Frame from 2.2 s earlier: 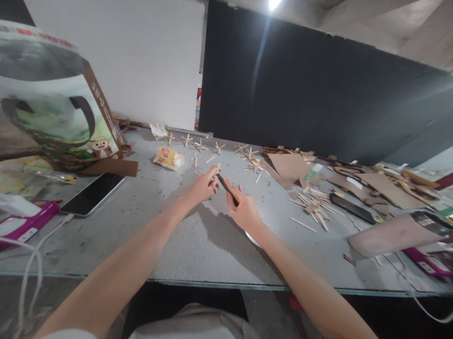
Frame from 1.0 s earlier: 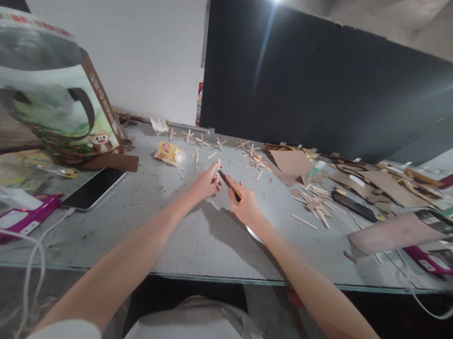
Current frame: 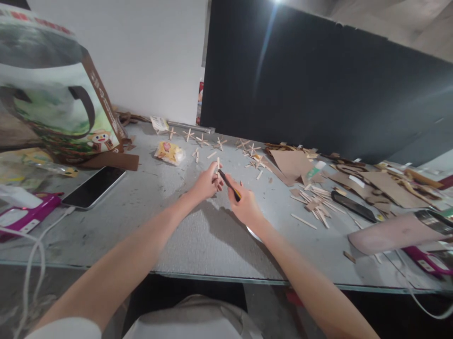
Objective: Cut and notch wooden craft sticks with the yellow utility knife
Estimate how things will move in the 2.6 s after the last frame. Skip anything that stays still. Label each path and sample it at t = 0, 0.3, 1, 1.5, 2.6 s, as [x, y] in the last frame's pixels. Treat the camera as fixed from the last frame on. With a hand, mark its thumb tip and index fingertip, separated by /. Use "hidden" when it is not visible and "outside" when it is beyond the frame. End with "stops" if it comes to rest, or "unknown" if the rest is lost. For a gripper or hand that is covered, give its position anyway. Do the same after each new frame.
small wooden craft stick: [218, 166] [219, 167] [219, 165] [219, 166] [221, 174]
left hand: [220, 181]/[224, 169] [219, 181]/[225, 168] [225, 179]/[226, 167] [220, 179]/[222, 156] [220, 182]/[227, 169]

